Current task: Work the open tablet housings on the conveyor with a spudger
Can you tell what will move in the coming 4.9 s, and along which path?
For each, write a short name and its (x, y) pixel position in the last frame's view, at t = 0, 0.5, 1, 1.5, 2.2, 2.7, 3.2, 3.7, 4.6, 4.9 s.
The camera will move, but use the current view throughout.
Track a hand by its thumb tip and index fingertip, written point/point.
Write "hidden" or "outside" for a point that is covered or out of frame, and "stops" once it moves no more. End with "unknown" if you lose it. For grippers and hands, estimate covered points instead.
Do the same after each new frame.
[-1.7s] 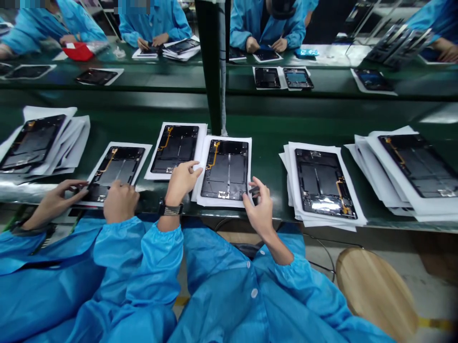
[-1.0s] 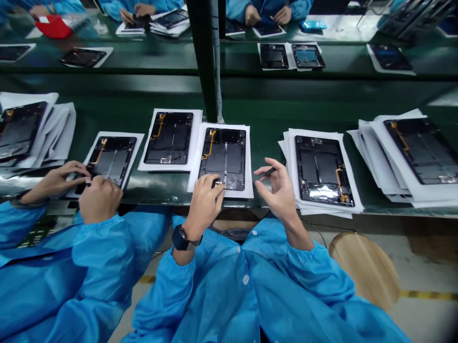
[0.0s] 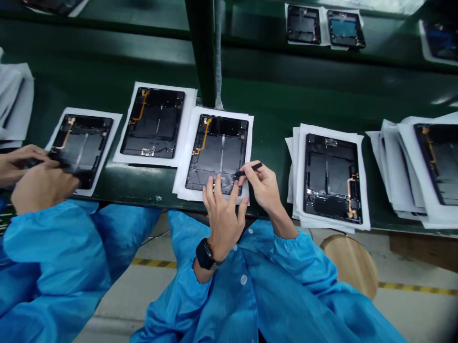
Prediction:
black spudger tool: (248, 171) (235, 175) (234, 179) (235, 180) (238, 179) (244, 179) (235, 180) stops
left hand: (243, 199)/(239, 181) (231, 203)/(236, 192) (218, 202)/(221, 189) (218, 203)/(221, 189) (218, 202)/(221, 189) (224, 204)/(226, 188) (229, 205)/(228, 187) (227, 205)/(229, 188) (218, 204)/(222, 191) (219, 205)/(223, 191)
right hand: (244, 166)/(241, 172) (227, 175)/(226, 181) (228, 176)/(228, 185) (229, 176)/(227, 185) (234, 175)/(230, 183) (237, 177)/(235, 176) (230, 181)/(227, 182) stops

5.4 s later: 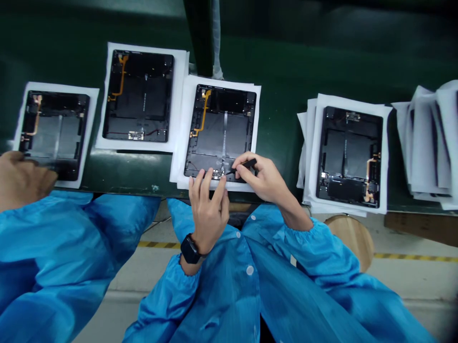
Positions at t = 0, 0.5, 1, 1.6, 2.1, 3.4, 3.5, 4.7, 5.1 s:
right hand: (237, 167)/(233, 168) (237, 168)/(233, 170) (236, 175)/(229, 179) (238, 172)/(232, 176) (237, 172)/(231, 176) (241, 165)/(238, 168) (242, 165)/(239, 168) (241, 168)/(238, 171) (238, 169)/(234, 171)

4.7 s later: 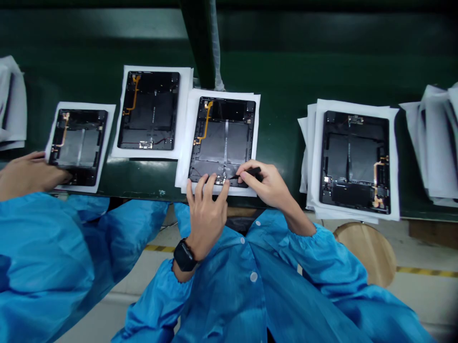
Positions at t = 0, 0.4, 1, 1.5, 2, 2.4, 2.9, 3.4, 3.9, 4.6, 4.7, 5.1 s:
black spudger tool: (248, 173) (245, 173) (245, 172) (248, 169) (256, 165) (253, 167) (255, 166) (258, 165) stops
left hand: (220, 198)/(229, 182) (218, 201)/(228, 184) (219, 200)/(228, 182) (221, 200)/(228, 182) (225, 197)/(230, 180) (228, 195)/(234, 178) stops
right hand: (241, 174)/(237, 176) (238, 174)/(234, 176) (240, 173)/(236, 175) (244, 169)/(240, 172) (250, 166)/(247, 167) (245, 169)/(242, 171) (247, 168)/(244, 170) stops

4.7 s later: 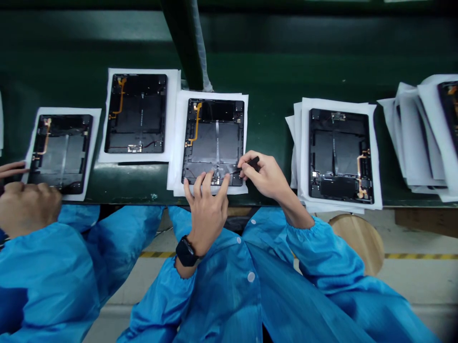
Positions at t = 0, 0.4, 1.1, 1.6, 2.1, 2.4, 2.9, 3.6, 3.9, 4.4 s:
left hand: (222, 194)/(229, 177) (223, 193)/(229, 176) (222, 194)/(229, 176) (222, 193)/(229, 176) (240, 191)/(234, 172) (244, 191)/(237, 173) (246, 194)/(239, 173) (246, 193)/(239, 173) (246, 194)/(239, 173) (239, 196)/(236, 176)
right hand: (240, 167)/(238, 168) (242, 167)/(238, 168) (241, 167)/(238, 169) (244, 166)/(241, 168) (249, 158)/(248, 161) (246, 160)/(245, 162) (241, 164)/(238, 166) stops

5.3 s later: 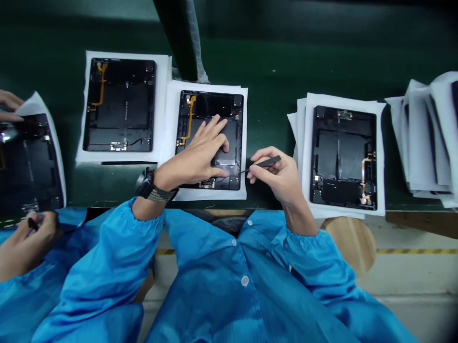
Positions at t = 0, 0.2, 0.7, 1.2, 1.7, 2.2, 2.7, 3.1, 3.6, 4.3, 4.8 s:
black spudger tool: (262, 165) (261, 167) (261, 169) (261, 168) (261, 169) (253, 177) (246, 183) (272, 171) (253, 174) (218, 180) (206, 178)
left hand: (230, 173)/(226, 155) (227, 174)/(224, 156) (226, 174)/(225, 156) (229, 174)/(225, 159) (225, 175)/(223, 161) (223, 172)/(223, 160) (224, 173)/(223, 160) (180, 159)/(182, 152) (176, 169)/(180, 171) (169, 178)/(175, 179) (172, 179)/(174, 180)
right hand: (247, 166)/(253, 160) (249, 168)/(255, 163) (249, 169)/(253, 165) (249, 169)/(252, 164) (250, 171)/(253, 166) (242, 175)/(238, 176) (242, 177)/(235, 180) (256, 169)/(260, 169) (239, 172)/(243, 174) (204, 182)/(205, 184) (192, 181)/(195, 183)

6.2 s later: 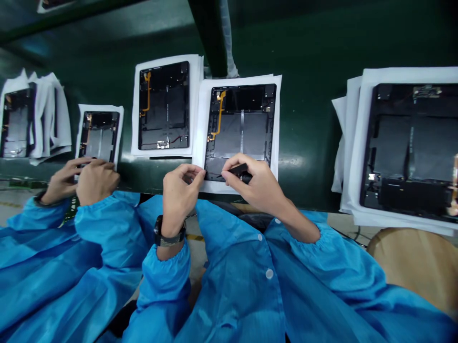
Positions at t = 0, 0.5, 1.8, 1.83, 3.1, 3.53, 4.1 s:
black spudger tool: (237, 171) (242, 171) (229, 173) (227, 172) (222, 167) (226, 163) (232, 159)
right hand: (224, 173)/(225, 176) (229, 173)/(230, 175) (218, 174)/(217, 177) (217, 173)/(215, 177) (214, 168)/(213, 172) (217, 167)/(215, 170) (221, 163)/(221, 167)

